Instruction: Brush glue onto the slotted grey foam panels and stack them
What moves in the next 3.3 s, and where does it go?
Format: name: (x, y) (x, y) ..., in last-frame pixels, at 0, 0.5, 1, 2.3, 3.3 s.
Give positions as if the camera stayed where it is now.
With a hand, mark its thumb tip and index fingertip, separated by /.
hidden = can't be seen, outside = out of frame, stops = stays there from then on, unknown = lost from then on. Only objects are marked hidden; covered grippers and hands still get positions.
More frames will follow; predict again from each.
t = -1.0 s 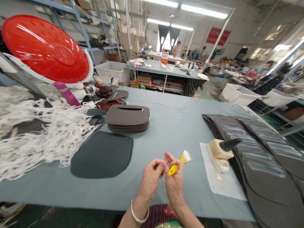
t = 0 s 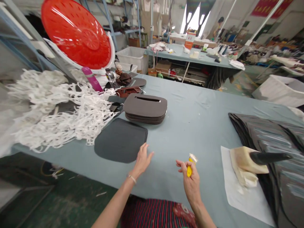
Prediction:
yellow-handled glue brush: (190, 165) (191, 159) (193, 155) (196, 179) (210, 200)
dark green fabric piece: (122, 141) (122, 141) (122, 141) (123, 139) (180, 148)
left hand: (151, 153)/(148, 145) (176, 162)/(171, 148) (178, 158)/(171, 146) (130, 153)/(126, 146) (181, 158)/(182, 149)
right hand: (183, 164)/(182, 166) (186, 157)/(185, 161) (187, 153)/(186, 157) (187, 177)/(187, 182) (202, 196)/(199, 192)

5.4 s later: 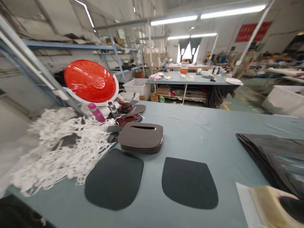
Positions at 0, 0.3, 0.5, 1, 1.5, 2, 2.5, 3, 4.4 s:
yellow-handled glue brush: hidden (174, 164) (130, 135) (125, 117) (160, 125) (120, 141) (144, 134) (147, 126) (161, 137)

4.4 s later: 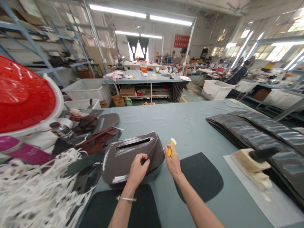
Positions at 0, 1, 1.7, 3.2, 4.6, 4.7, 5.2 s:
yellow-handled glue brush: (171, 148) (205, 161) outside (239, 156) (219, 157) stops
slotted grey foam panel: (133, 158) (179, 171) (260, 136) (206, 173) (198, 173) stops
left hand: (150, 160)/(149, 160) (193, 185)/(185, 163) (196, 164)/(195, 164) (193, 177)/(187, 175) (185, 180)/(179, 171) (184, 178)/(179, 169) (184, 177)/(178, 169)
right hand: (166, 149)/(165, 148) (202, 161)/(199, 161) (274, 138)/(287, 133) (230, 161)/(234, 159) (214, 162)/(215, 161) stops

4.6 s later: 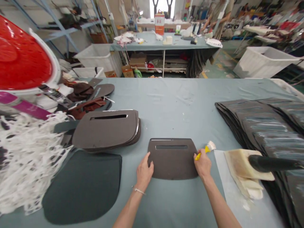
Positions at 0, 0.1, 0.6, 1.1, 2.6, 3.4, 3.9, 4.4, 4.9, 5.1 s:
yellow-handled glue brush: (205, 151) (205, 150) (205, 151) (204, 151) (206, 153) (169, 165) (205, 158) (192, 149) (59, 128) (54, 127)
dark green fabric piece: (85, 187) (85, 187) (85, 187) (85, 187) (84, 183) (142, 188) (176, 173) (21, 177) stops
slotted grey foam panel: (173, 159) (172, 158) (172, 157) (171, 158) (170, 142) stops
left hand: (151, 162)/(149, 153) (151, 160)/(150, 151) (151, 159)/(150, 151) (152, 159)/(150, 151) (112, 184)/(106, 182) (121, 185)/(117, 188) (152, 166)/(149, 156) (133, 161)/(128, 155) (92, 147)/(90, 139) (91, 147)/(90, 140)
right hand: (196, 154)/(198, 153) (196, 154)/(198, 153) (196, 154)/(198, 153) (198, 155)/(199, 153) (194, 155)/(196, 155) (169, 179)/(163, 173) (199, 164)/(197, 161) (186, 152)/(189, 146) (54, 129)/(59, 129) (53, 124)/(55, 125)

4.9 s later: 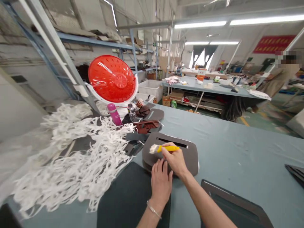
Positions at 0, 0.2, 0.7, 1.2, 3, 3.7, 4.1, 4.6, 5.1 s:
yellow-handled glue brush: (164, 149) (148, 143) (196, 141) (198, 176) hidden (210, 165) (201, 161) (207, 173) (200, 181)
slotted grey foam panel: (171, 154) (171, 154) (171, 154) (171, 154) (171, 154) (170, 154) (167, 152) (168, 153) (147, 151)
left hand: (168, 172)/(167, 162) (166, 171)/(165, 163) (168, 171)/(166, 161) (164, 165)/(164, 159) (156, 154)/(160, 154) (155, 154)/(160, 153) (163, 151)/(164, 153) (165, 144)/(166, 139) (120, 142)/(127, 136)
right hand: (163, 149)/(162, 149) (149, 140)/(148, 141) (195, 139)/(193, 141) (195, 174)/(195, 179) unknown

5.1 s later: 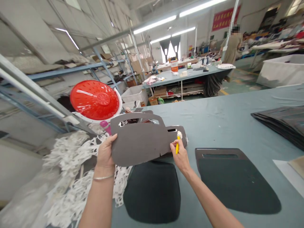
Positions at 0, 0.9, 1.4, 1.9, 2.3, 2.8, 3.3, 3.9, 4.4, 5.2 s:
yellow-handled glue brush: (178, 142) (197, 152) (206, 155) (215, 158) (158, 136) (148, 124) (183, 124) (150, 151) (161, 133) (173, 127)
slotted grey foam panel: (140, 139) (92, 140) (131, 112) (137, 125) stops
left hand: (117, 137)/(121, 133) (79, 138)/(74, 135) (133, 121)/(135, 120) (137, 134)/(137, 132) (157, 153)/(159, 146) (159, 151)/(161, 146) (161, 151)/(163, 146) (146, 141)/(148, 138) (156, 143)/(156, 138) (158, 144)/(158, 139)
right hand: (172, 145)/(173, 144) (187, 155)/(192, 153) unknown

